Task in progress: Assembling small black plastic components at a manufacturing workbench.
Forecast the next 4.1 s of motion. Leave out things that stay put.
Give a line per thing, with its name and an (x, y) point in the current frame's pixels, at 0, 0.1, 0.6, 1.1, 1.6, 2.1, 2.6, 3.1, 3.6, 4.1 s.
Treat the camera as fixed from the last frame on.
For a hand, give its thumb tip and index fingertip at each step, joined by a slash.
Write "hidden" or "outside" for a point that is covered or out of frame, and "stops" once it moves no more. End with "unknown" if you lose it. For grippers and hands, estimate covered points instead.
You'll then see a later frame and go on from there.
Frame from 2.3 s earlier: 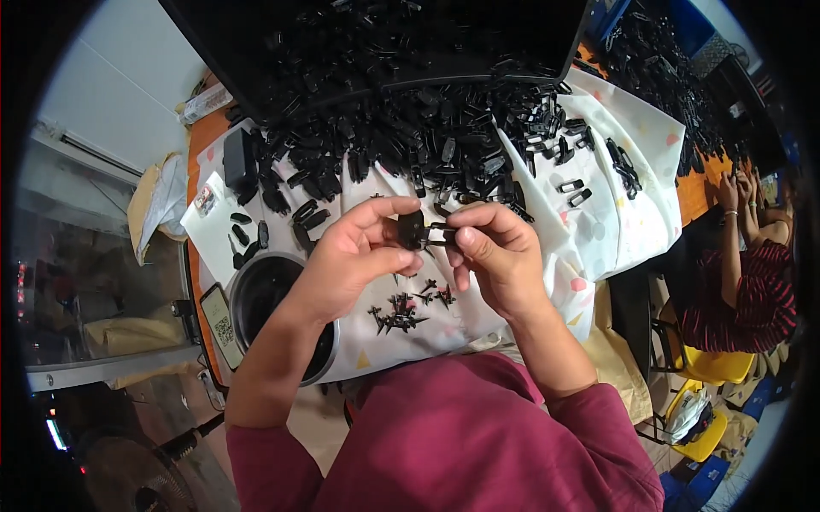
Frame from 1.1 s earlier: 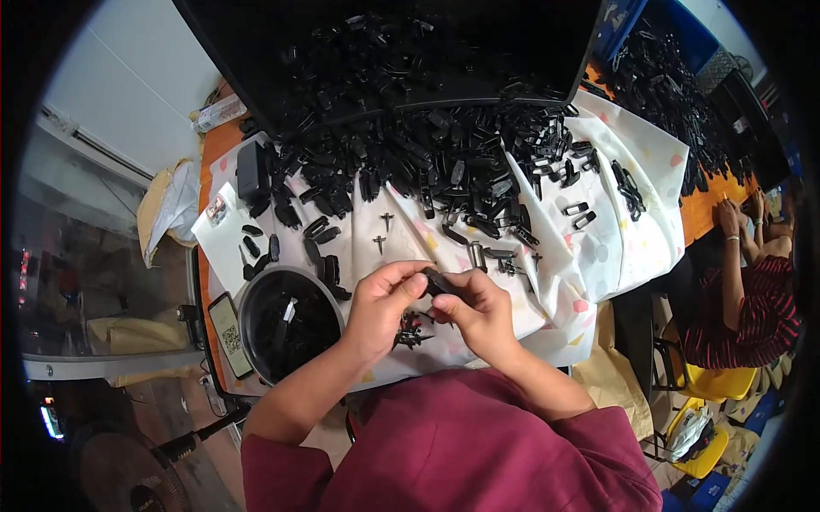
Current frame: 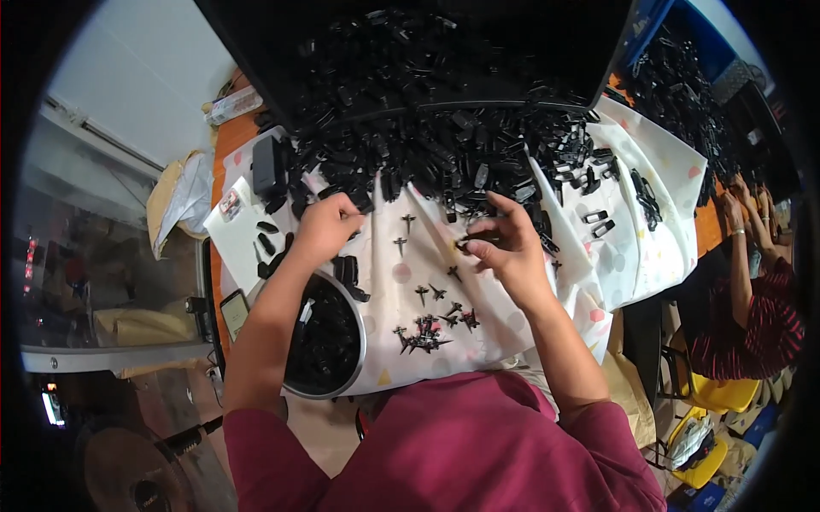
black plastic cover: hidden (405, 209) (439, 255) (451, 267) hidden hidden hidden hidden hidden hidden
black plastic slotted frame: (477, 241) (471, 227) (464, 257) (463, 273) hidden hidden hidden hidden hidden hidden
black plastic cover: hidden hidden (352, 234) (352, 234) (352, 234) (442, 232) (461, 243) (456, 250) hidden hidden
black plastic slotted frame: hidden hidden hidden hidden hidden (469, 238) (485, 243) (465, 254) hidden hidden
black oblong plastic piece: hidden hidden hidden (417, 310) (409, 277) (400, 240) (413, 250) (422, 264) (334, 301) hidden
left hand: (355, 221)/(351, 215) (397, 223)/(397, 201) (441, 267)/(441, 238) (435, 253)/(447, 247) (345, 225)/(338, 220) (442, 252)/(439, 219) (455, 263)/(450, 231) (454, 264)/(458, 243) (351, 304)/(349, 290) (332, 217)/(335, 202)
right hand: (473, 243)/(484, 202) (482, 231)/(482, 194) (479, 272)/(477, 243) (453, 283)/(459, 260) (488, 223)/(483, 211) (474, 253)/(473, 225) (489, 261)/(493, 235) (474, 276)/(473, 249) (448, 256)/(454, 241) (454, 222)/(468, 211)

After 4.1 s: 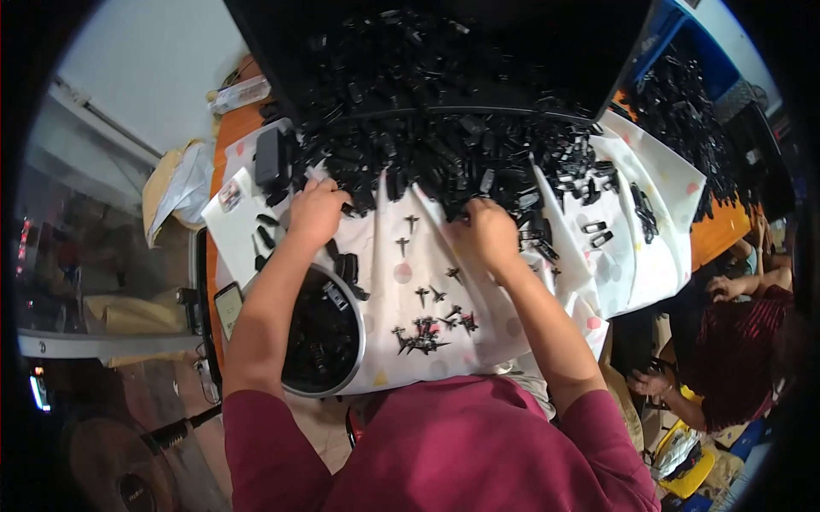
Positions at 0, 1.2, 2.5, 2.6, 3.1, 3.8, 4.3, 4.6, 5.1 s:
black plastic cover: hidden hidden (435, 225) (439, 234) (458, 244) (466, 278) hidden hidden hidden
black plastic slotted frame: hidden hidden (458, 224) (463, 238) (479, 254) (470, 286) hidden hidden hidden
black plastic cover: hidden hidden hidden hidden hidden hidden hidden (404, 224) (449, 247)
black plastic slotted frame: hidden hidden hidden hidden hidden hidden (498, 267) (492, 264) (478, 253)
black oblong plastic piece: hidden hidden (402, 233) (403, 242) (422, 258) (401, 243) (388, 234) (381, 229) (424, 256)
left hand: (336, 214)/(339, 199) (442, 274)/(444, 243) (435, 239)/(432, 213) (439, 248)/(438, 225) (454, 252)/(459, 231) (441, 264)/(455, 255) (377, 201)/(360, 196) (409, 234)/(409, 218) (454, 257)/(449, 236)
right hand: (458, 226)/(472, 216) (476, 284)/(469, 256) (464, 243)/(466, 214) (474, 253)/(471, 226) (473, 276)/(473, 252) (478, 302)/(488, 265) (513, 275)/(522, 271) (495, 274)/(504, 255) (477, 262)/(476, 245)

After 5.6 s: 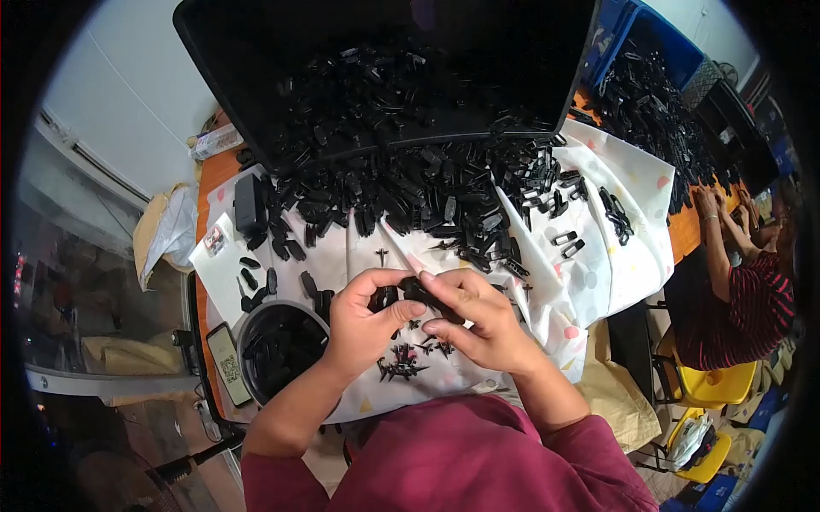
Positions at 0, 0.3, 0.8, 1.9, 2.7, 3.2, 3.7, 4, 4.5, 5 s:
black plastic cover: (413, 288) (426, 297) (431, 309) hidden hidden hidden hidden hidden hidden hidden
black plastic slotted frame: (438, 305) (446, 300) (454, 310) hidden hidden hidden hidden hidden hidden hidden
black plastic cover: hidden hidden hidden hidden (358, 280) (414, 302) (414, 319) (420, 308) hidden hidden
black plastic slotted frame: hidden hidden hidden hidden (479, 284) (445, 303) (436, 320) (445, 315) hidden hidden
black oblong plastic piece: (382, 298) (395, 305) (395, 318) hidden hidden hidden hidden hidden hidden hidden
left hand: (419, 304)/(412, 276) (429, 313)/(425, 285) (438, 326)/(433, 293) (306, 349)/(303, 331) (350, 286)/(349, 282) (412, 315)/(403, 292) (410, 329)/(409, 305) (419, 320)/(422, 300) (303, 288)/(308, 280) (331, 276)/(322, 267)
right hand: (435, 318)/(427, 275) (453, 309)/(442, 279) (461, 321)/(460, 289) (474, 313)/(475, 285) (482, 291)/(486, 289) (458, 311)/(452, 273) (452, 329)/(440, 305) (440, 330)/(437, 301) (479, 269)/(487, 261) (471, 279)/(470, 250)

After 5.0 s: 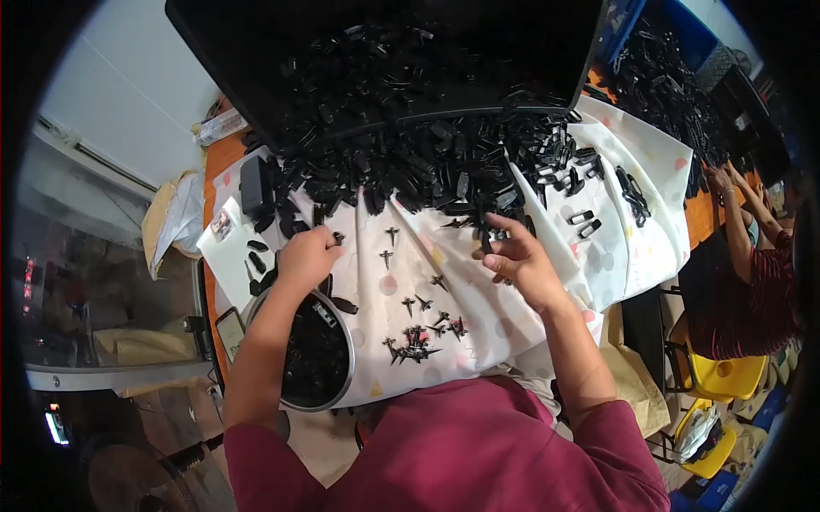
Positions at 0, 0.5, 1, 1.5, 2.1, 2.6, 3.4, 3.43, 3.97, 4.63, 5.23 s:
black plastic cover: (337, 238) (435, 276) (432, 287) (434, 277) (414, 269) hidden hidden hidden hidden hidden hidden
black plastic slotted frame: (487, 239) (459, 265) (456, 287) (449, 281) (421, 279) hidden hidden hidden hidden hidden hidden
black plastic cover: hidden hidden hidden hidden hidden hidden (420, 242) (428, 243) (411, 251) (462, 256) (453, 289)
black plastic slotted frame: hidden hidden hidden hidden hidden hidden (466, 237) (456, 242) (470, 250) (491, 262) (473, 292)
black oblong plastic piece: hidden (399, 291) (392, 303) (409, 296) (396, 312) (307, 251) (373, 232) (380, 236) (398, 248) (423, 266) (424, 298)
left hand: (340, 256)/(330, 247) (438, 295)/(434, 264) (432, 304)/(424, 277) (437, 287)/(440, 268) (388, 267)/(401, 254) (301, 219)/(310, 217) (396, 235)/(394, 228) (406, 233)/(406, 224) (414, 258)/(405, 233) (460, 274)/(454, 246) (460, 302)/(454, 277)
right hand: (485, 258)/(484, 227) (460, 284)/(466, 250) (466, 303)/(460, 277) (454, 305)/(458, 271) (423, 285)/(430, 262) (485, 242)/(483, 222) (457, 255)/(469, 249) (449, 257)/(462, 250) (461, 259)/(469, 232) (502, 279)/(499, 253) (494, 302)/(482, 281)

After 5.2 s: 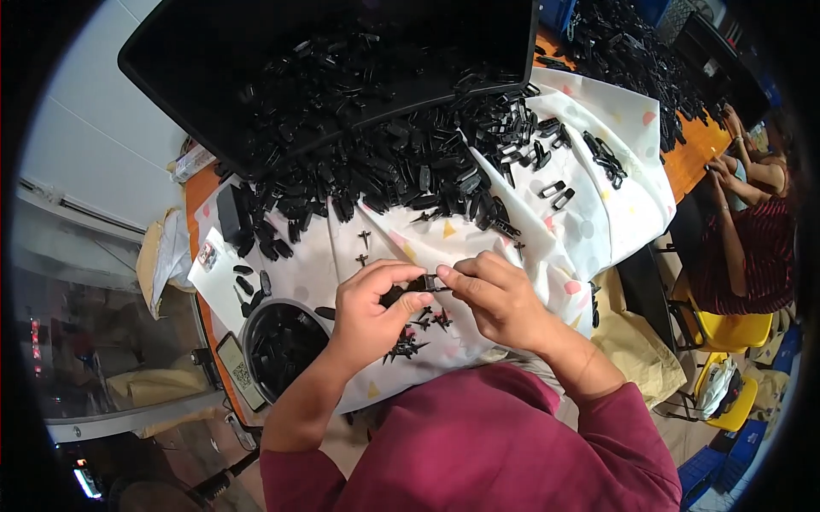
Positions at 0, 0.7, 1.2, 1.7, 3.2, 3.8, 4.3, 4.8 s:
black plastic cover: (418, 283) (348, 321) hidden hidden hidden hidden hidden hidden
black plastic slotted frame: (438, 283) (356, 327) hidden hidden hidden hidden hidden hidden
black plastic cover: (327, 312) (327, 312) (327, 312) (336, 311) (408, 283) (414, 272) (422, 280) hidden
black plastic slotted frame: hidden hidden hidden (450, 229) (431, 282) (425, 275) (435, 285) hidden
black oblong plastic piece: (391, 296) (342, 366) (273, 347) hidden hidden hidden hidden hidden
left hand: (427, 294)/(418, 271) (326, 330)/(336, 309) (281, 344)/(271, 331) (321, 300)/(324, 298) (405, 296)/(390, 270) (419, 284)/(413, 264) (402, 280)/(408, 271) (369, 204)/(361, 214)
right hand: (463, 289)/(442, 270) (367, 330)/(370, 309) (441, 196)/(447, 185) (451, 229)/(453, 215) (443, 280)/(430, 276) (428, 276)/(438, 277) (430, 291)/(434, 279) (492, 214)/(500, 209)

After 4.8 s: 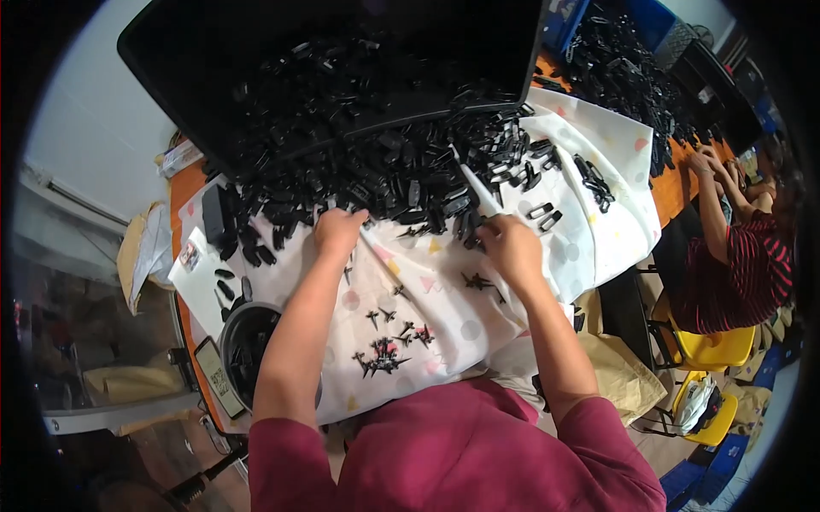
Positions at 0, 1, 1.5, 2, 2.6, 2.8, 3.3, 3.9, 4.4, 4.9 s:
black plastic cover: hidden (414, 233) (432, 257) (439, 257) (442, 272) (442, 278) (423, 263) (444, 257) hidden hidden
black plastic slotted frame: hidden (453, 232) (453, 244) (465, 257) (451, 278) (451, 286) (427, 271) (447, 268) hidden hidden
black oblong plastic piece: hidden (379, 249) (405, 272) (400, 274) (410, 295) (404, 295) (396, 305) (422, 301) (418, 277) (414, 254)
left hand: (361, 214)/(352, 224) (414, 241)/(404, 239) (444, 271)/(442, 250) (440, 277)/(428, 260) (443, 289)/(440, 263) (433, 284)/(437, 265) (406, 260)/(416, 252) (422, 252)/(435, 241) (438, 212)/(428, 208) (448, 256)/(451, 226)
right hand: (484, 233)/(492, 228) (467, 233)/(457, 206) (460, 255)/(458, 227) (468, 273)/(465, 245) (457, 298)/(460, 272) (450, 301)/(459, 272) (427, 277)/(430, 272) (458, 271)/(460, 253) (478, 247)/(479, 236) (491, 241)/(478, 227)

